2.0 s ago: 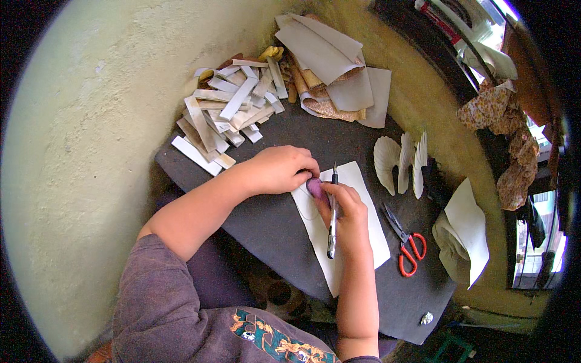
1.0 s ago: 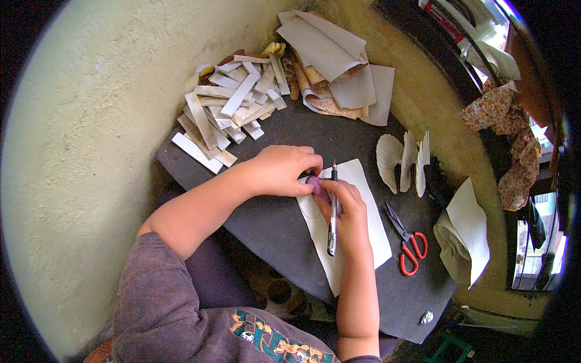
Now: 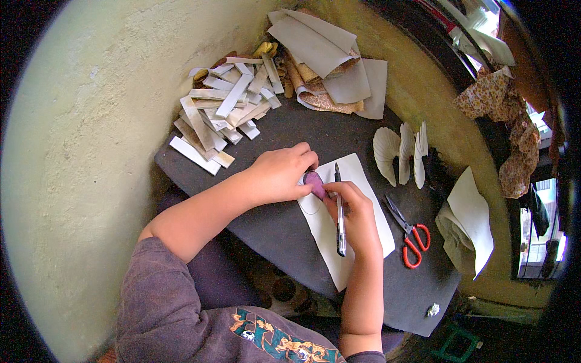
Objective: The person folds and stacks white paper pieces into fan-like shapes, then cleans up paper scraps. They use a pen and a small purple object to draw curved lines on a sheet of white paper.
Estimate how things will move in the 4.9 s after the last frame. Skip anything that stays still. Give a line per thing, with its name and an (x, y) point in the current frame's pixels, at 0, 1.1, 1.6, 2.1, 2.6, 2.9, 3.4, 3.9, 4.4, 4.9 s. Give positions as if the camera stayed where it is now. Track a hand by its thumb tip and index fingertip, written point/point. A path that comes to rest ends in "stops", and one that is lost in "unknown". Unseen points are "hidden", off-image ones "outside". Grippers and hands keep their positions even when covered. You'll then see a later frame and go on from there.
black and clear pen: (340, 210) (344, 205) (407, 201) (357, 165) (333, 158) (329, 164) (336, 165) (343, 159) (344, 161) (348, 160)
left hand: (310, 188)/(310, 171) (306, 209)/(317, 195) (307, 222)/(320, 196) (307, 224)/(322, 194) (308, 225)/(324, 197) (307, 224)/(324, 200) (308, 224)/(324, 199) stops
right hand: (328, 202)/(328, 189) (333, 197)/(334, 181) (388, 189)/(377, 178) (323, 181)/(327, 175) (313, 183)/(317, 173) (315, 186)/(318, 177) (316, 185)/(317, 178) (315, 180)/(319, 174) (317, 179)/(321, 171) (319, 177)/(324, 171)

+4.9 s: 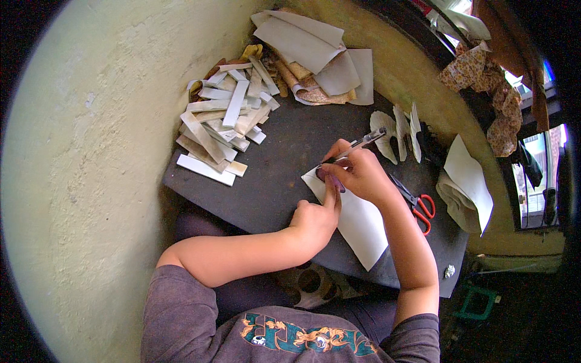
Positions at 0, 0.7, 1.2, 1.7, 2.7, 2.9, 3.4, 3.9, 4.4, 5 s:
black and clear pen: (352, 148) (352, 142) (351, 141) (346, 152) (337, 162) (341, 165) (347, 148) (358, 141) (357, 138) (357, 145)
right hand: (328, 168)/(331, 162) (329, 164)/(332, 158) (326, 166)/(330, 158) (326, 177)/(328, 167) (329, 184)/(329, 174) (330, 183)/(329, 173) (327, 171)/(328, 164) (332, 161)/(334, 155) stops

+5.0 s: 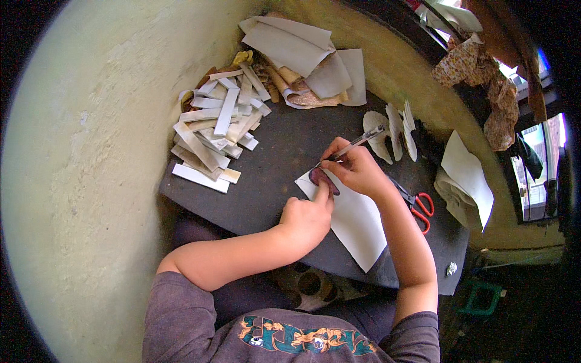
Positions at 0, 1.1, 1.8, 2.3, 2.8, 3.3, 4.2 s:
black and clear pen: (350, 147) (353, 158) (357, 163) (363, 174) (363, 174) (365, 178) (368, 174)
left hand: (320, 216)/(323, 188) (320, 212)/(320, 192) (323, 204)/(323, 187) (326, 193)/(322, 188) (328, 193)/(321, 188) unknown
right hand: (327, 166)/(329, 161) (330, 173)/(334, 169) (335, 181)/(337, 176) (339, 186)/(341, 181) (341, 189)/(343, 184) (344, 194)/(345, 188) (343, 195)/(347, 187)

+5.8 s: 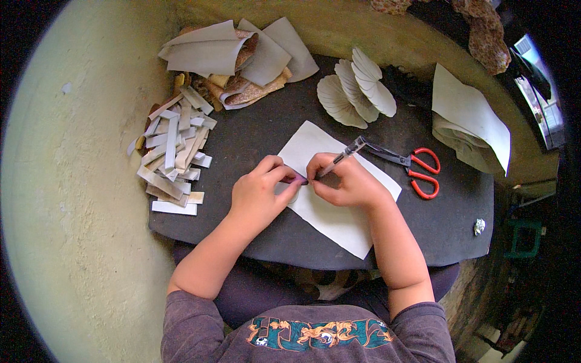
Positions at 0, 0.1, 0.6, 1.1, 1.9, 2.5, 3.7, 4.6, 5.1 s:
black and clear pen: (339, 158) (339, 162) (338, 167) (336, 170) (342, 177) (344, 187) (336, 192) (353, 159) (348, 152)
small purple petal-shaped template: (296, 179) (295, 179) (294, 178) (292, 177) (295, 177) (294, 178) (290, 170) (294, 173) (291, 146)
left hand: (299, 185)/(293, 179) (298, 185)/(292, 179) (298, 184)/(292, 179) (277, 185)/(294, 180) (280, 177)/(287, 173) (279, 178)/(290, 171) (280, 169)/(286, 152) (283, 178)/(289, 162) (296, 154)/(290, 152)
right hand: (315, 185)/(315, 177) (316, 188)/(313, 181) (316, 188)/(312, 181) (314, 190)/(310, 183) (312, 190)/(311, 182) (313, 191)/(310, 186) (304, 186)/(301, 185) (317, 155)/(313, 142) (313, 144)/(313, 129)

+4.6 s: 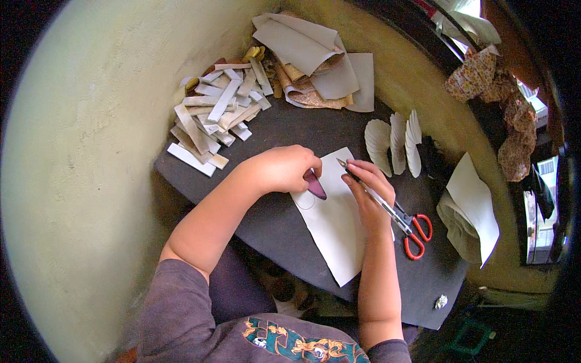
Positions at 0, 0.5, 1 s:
small purple petal-shaped template: (314, 185) (327, 160) (332, 179)
left hand: (303, 185)/(314, 174) (329, 170)/(322, 166) (327, 167)/(322, 164)

